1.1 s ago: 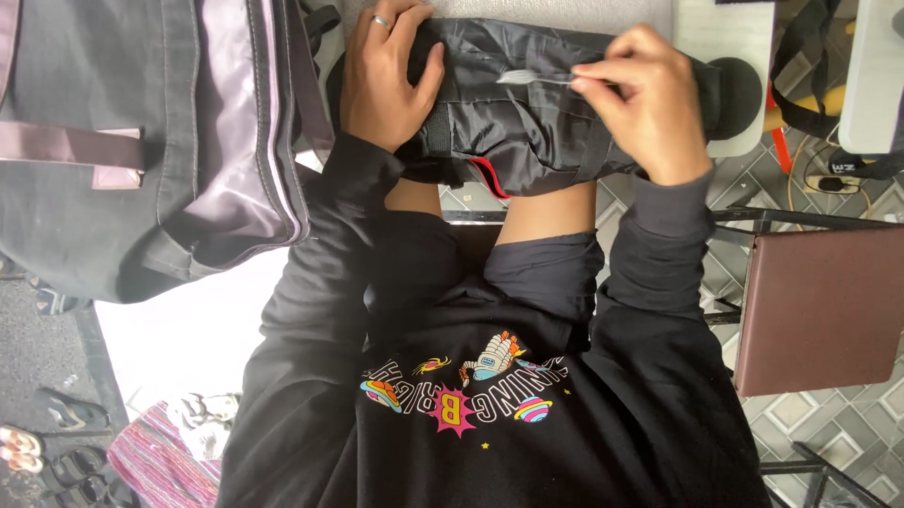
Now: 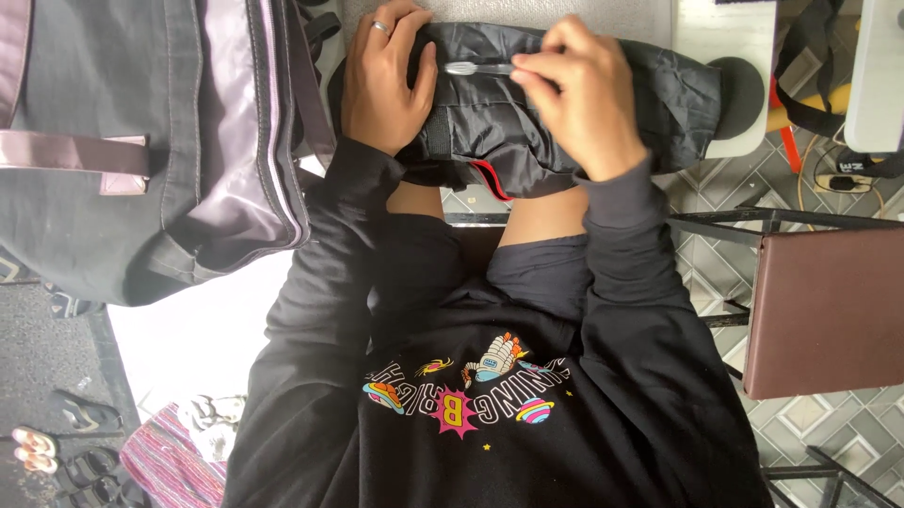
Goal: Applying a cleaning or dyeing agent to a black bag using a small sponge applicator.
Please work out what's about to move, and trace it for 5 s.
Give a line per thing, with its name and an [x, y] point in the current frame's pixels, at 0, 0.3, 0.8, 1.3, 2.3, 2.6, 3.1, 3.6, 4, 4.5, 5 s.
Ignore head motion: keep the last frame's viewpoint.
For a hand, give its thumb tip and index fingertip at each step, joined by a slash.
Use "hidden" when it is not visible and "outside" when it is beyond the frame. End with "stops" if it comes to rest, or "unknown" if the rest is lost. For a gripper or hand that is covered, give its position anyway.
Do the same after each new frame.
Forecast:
small clear toothbrush-like applicator: [500, 69] [522, 66] [514, 49] [564, 39] [561, 35] [514, 36] [486, 28] [479, 37] [476, 52] [454, 58] [446, 84]
left hand: [428, 41]/[429, 17] [428, 41]/[429, 19] [428, 43]/[429, 19] [427, 42]/[426, 18] [427, 42]/[427, 16] [411, 36]/[422, 12] [378, 29]/[402, 18] [375, 37]/[402, 21] [374, 40]/[405, 24] [374, 39]/[405, 26] [371, 43]/[400, 30]
right hand: [510, 70]/[516, 60] [539, 67]/[541, 53] [530, 53]/[530, 41] [581, 37]/[585, 30] [580, 32]/[580, 24] [526, 37]/[530, 27] [503, 29]/[501, 19] [495, 38]/[494, 29] [491, 57]/[490, 40] [467, 61]/[463, 49] [454, 83]/[452, 72]

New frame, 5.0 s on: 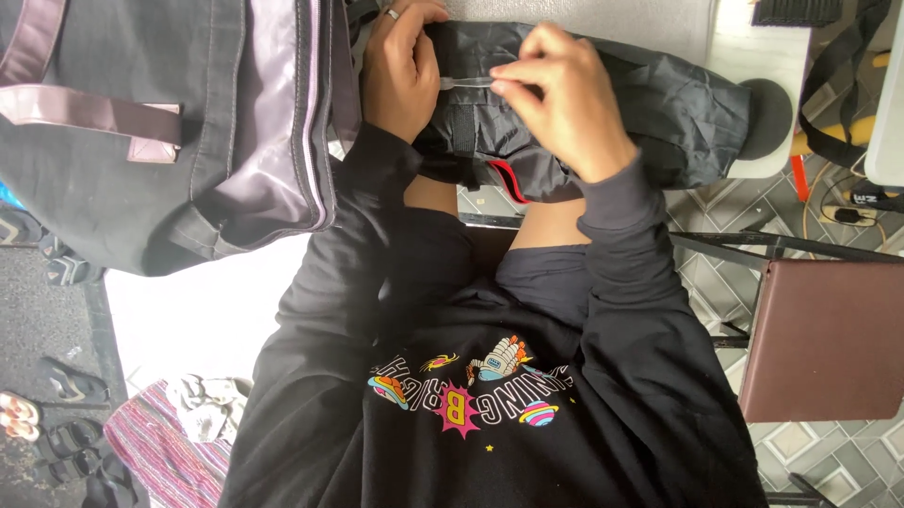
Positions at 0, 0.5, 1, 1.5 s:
small clear toothbrush-like applicator: [482, 82] [496, 94] [505, 103] [501, 97]
right hand: [490, 81]/[489, 70] [509, 99]/[512, 90] [520, 109]/[520, 95] [515, 97]/[514, 85]

